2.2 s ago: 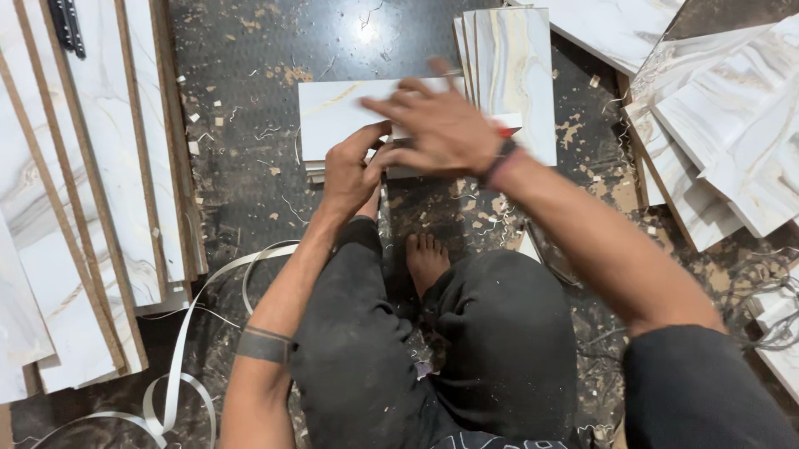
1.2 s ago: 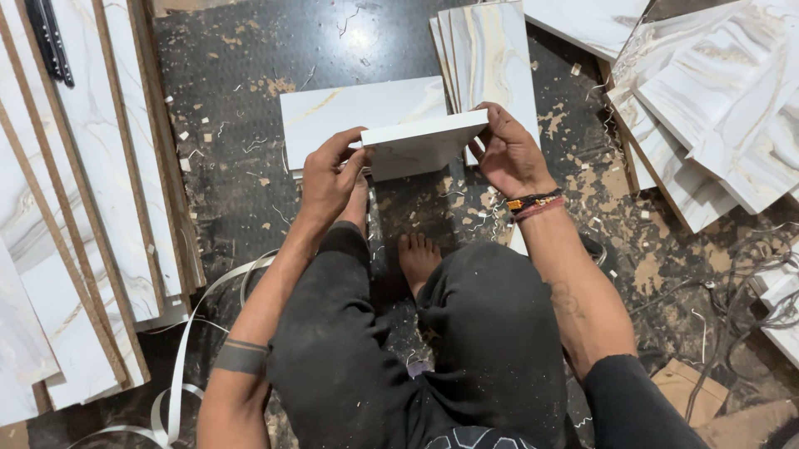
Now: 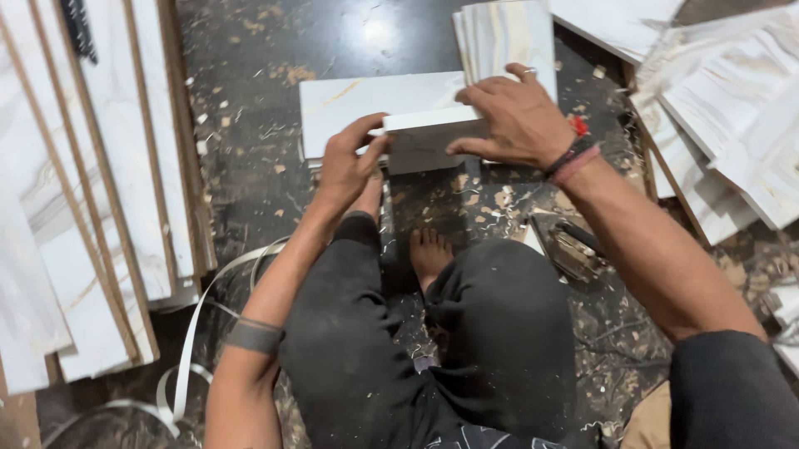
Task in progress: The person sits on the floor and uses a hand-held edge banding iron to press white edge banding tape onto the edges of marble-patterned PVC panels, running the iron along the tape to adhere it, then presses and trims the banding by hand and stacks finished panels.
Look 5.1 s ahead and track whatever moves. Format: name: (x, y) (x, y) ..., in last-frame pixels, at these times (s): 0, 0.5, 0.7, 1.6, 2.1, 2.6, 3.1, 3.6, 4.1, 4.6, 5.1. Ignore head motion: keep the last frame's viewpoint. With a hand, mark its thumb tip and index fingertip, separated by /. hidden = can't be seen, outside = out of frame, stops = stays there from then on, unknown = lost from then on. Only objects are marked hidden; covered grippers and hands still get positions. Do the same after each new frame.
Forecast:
marble-patterned panel: (431, 138) (473, 119) (434, 134) (440, 140) (441, 137) (442, 136) (443, 136) (432, 139) (461, 127) (433, 141) (437, 139)
long white edge banding tape: (210, 284) (226, 270) (233, 269) (221, 279) (216, 282) (215, 281) (216, 280) (204, 283) (207, 279) (211, 280) (216, 277)
left hand: (386, 136)/(388, 116) (379, 141)/(377, 121) (377, 137)/(378, 116) (388, 142)/(386, 121) (390, 141)/(387, 118) (391, 140)/(387, 119) (390, 140)/(386, 120) (389, 138)/(386, 118) (386, 140)/(380, 131) (386, 143)/(382, 120) (369, 152)/(369, 154)
right hand: (445, 153)/(458, 94) (374, 155)/(371, 102) (504, 94)/(502, 76) (513, 108)/(529, 109) (511, 100)/(519, 102) (520, 90)/(514, 95) (505, 121)/(501, 124) (452, 83)/(455, 87) (331, 116)/(337, 64) (437, 77)/(444, 83) (497, 127)/(492, 102)

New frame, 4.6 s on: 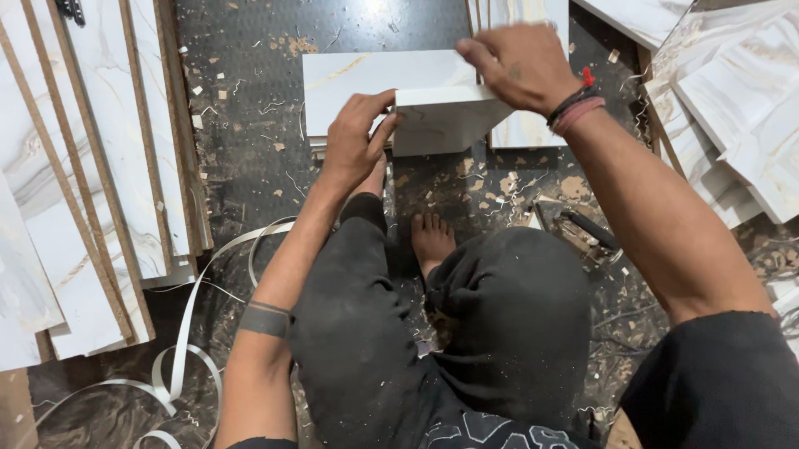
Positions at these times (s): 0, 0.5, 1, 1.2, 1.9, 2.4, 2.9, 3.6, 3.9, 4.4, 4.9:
marble-patterned panel: (447, 120) (454, 114) (492, 138) (485, 136) (433, 149) (449, 147) (465, 140) (466, 134) (462, 135) (450, 132) (444, 137)
metal iron with black handle: (579, 233) (579, 233) (579, 233) (579, 233) (579, 233) (579, 233) (579, 233) (585, 225) (603, 161) (581, 171) (575, 143)
long white edge banding tape: (212, 259) (218, 256) (236, 243) (223, 247) (226, 235) (247, 219) (254, 207) (260, 211) (261, 212) (251, 213) (252, 216)
left hand: (398, 120)/(394, 95) (379, 130)/(378, 132) (379, 151)/(376, 150) (356, 150)/(357, 152) (348, 140)/(346, 134) (412, 144)/(419, 120) (424, 152)/(433, 141) (427, 150)/(423, 137) stops
right hand: (456, 51)/(461, 58) (517, 108)/(513, 80) (580, 138)/(592, 120) (568, 143)/(581, 127) (495, 158)/(498, 141) (491, 157)/(495, 146) (507, 157)/(520, 133) (605, 195)/(595, 215) (642, 131)/(628, 152) (615, 135)/(602, 153) (602, 106)/(601, 130)

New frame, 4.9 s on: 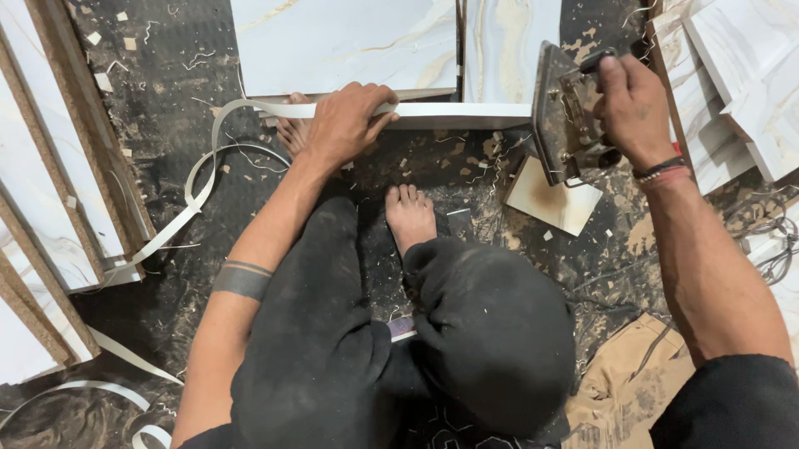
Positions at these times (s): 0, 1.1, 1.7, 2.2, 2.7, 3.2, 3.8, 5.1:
marble-patterned panel: (418, 116) (402, 120) (400, 123) (448, 129) (453, 129) (472, 122) stops
metal iron with black handle: (577, 116) (478, 109) (504, 109) (340, 121) (297, 129) (295, 132) (307, 129) (295, 128)
long white edge banding tape: (187, 215) (187, 212) (180, 218) (167, 221) (167, 226) (184, 236) (190, 212) (170, 238)
left hand: (397, 116)/(389, 103) (364, 119)/(351, 108) (364, 117)/(355, 103) (321, 108)/(310, 93) (326, 103)/(315, 103) (350, 114)/(339, 84) (175, 185)/(171, 165) (323, 101)/(325, 94)
right hand: (608, 59)/(602, 87) (483, 63)/(476, 72) (521, 58)/(524, 73) (348, 43)/(371, 59) (321, 38)/(342, 62) (324, 40)/(347, 62) (338, 51)/(355, 72) (323, 47)/(348, 67)

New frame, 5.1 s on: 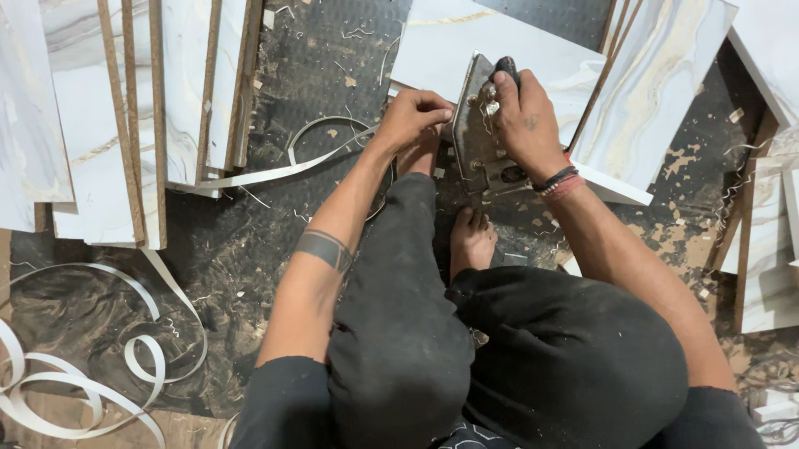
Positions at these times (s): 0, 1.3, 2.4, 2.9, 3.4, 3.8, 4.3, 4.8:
marble-patterned panel: (593, 182) (507, 143) (567, 168) (573, 168) (548, 157) (578, 165) (534, 153) (581, 173)
metal iron with black handle: (487, 125) (595, 167) (723, 246) (657, 286) (675, 273) stops
long white edge banding tape: (281, 172) (296, 180) (296, 180) (296, 180) (296, 180) (296, 180) (325, 172) (322, 173)
left hand: (456, 112)/(458, 106) (441, 93)/(450, 80) (451, 127)/(454, 121) (448, 119)/(451, 112) (452, 116)/(456, 117) (454, 110)/(457, 105) (486, 161)/(510, 115) (467, 143)/(479, 121)
right hand: (499, 69)/(504, 93) (578, 119)/(566, 131) (723, 207)/(702, 232) (643, 243)/(643, 263) (569, 142)/(610, 104) (495, 98)/(505, 65) (558, 144)/(560, 154) (490, 91)/(499, 124)

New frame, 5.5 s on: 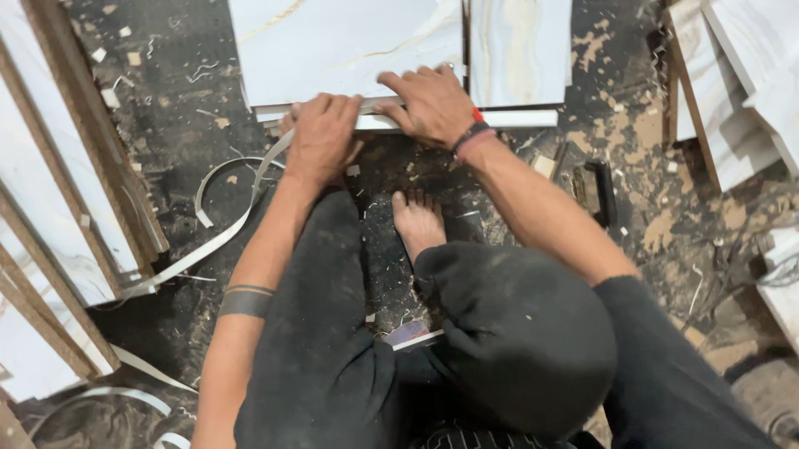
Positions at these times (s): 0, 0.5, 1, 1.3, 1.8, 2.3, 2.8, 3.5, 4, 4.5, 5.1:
marble-patterned panel: (481, 120) (443, 125) (464, 125) (438, 127) (412, 127) (442, 129) (395, 119) (415, 103) (417, 87) (413, 97) (408, 106)
metal iron with black handle: (592, 193) (592, 193) (592, 193) (592, 193) (592, 193) (592, 193) (592, 193) (592, 193) (592, 193) (584, 201) (622, 95)
long white edge banding tape: (231, 233) (224, 238) (223, 239) (220, 238) (219, 232) (216, 236) (188, 249) (249, 319) (256, 245) (219, 363) outside
left hand: (363, 143)/(360, 102) (372, 117)/(362, 93) (369, 141)/(365, 88) (380, 99)/(358, 102) (366, 82)/(357, 91) (352, 66)/(360, 62) (326, 125)/(310, 85) (368, 119)/(348, 84) (340, 98)/(333, 67) (342, 86)/(334, 59) (337, 84)/(330, 58)
right hand: (378, 109)/(384, 79) (503, 147)/(500, 95) (368, 153)/(372, 100) (474, 144)/(486, 94) (383, 76)/(410, 97) (502, 58)/(508, 85) (401, 115)/(404, 91) (465, 104)/(461, 87) (491, 97)/(518, 35) (584, 159)/(586, 162) outside

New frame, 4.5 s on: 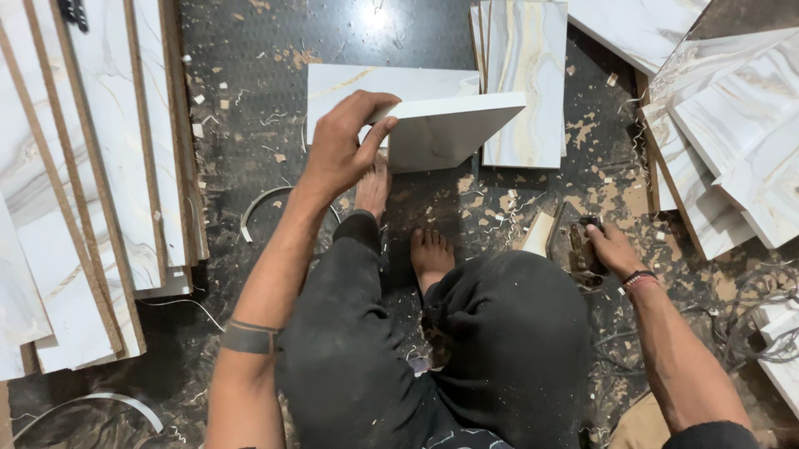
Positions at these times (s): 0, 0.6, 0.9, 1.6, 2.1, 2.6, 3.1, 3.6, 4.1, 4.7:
marble-patterned panel: (447, 130) (442, 137) (433, 137) (400, 155) (408, 154) (409, 157) (409, 157) (427, 141) stops
metal iron with black handle: (582, 253) (588, 125) (543, 110) (414, 126) (400, 132) (408, 131) (397, 138) (468, 114) (468, 109) (478, 114)
long white edge banding tape: (269, 312) outside (189, 442) (198, 388) (213, 327) (196, 338) (220, 310) stops
left hand: (396, 120)/(393, 102) (392, 120)/(389, 103) (392, 121)/(389, 104) (381, 107)/(379, 115) (400, 107)/(394, 117) (398, 95)/(384, 92) (385, 151)/(370, 115) (412, 138)/(391, 135) (413, 138)/(398, 132) (409, 136)/(405, 120)
right hand: (581, 219)/(583, 224) (631, 39)/(625, 69) (553, 19)/(561, 39) (426, 20)/(452, 30) (428, 16)/(452, 22) (432, 13)/(461, 25) (419, 17)/(444, 22) (486, 11)/(513, 30) (486, 10)/(515, 26) (469, 40)/(486, 19)

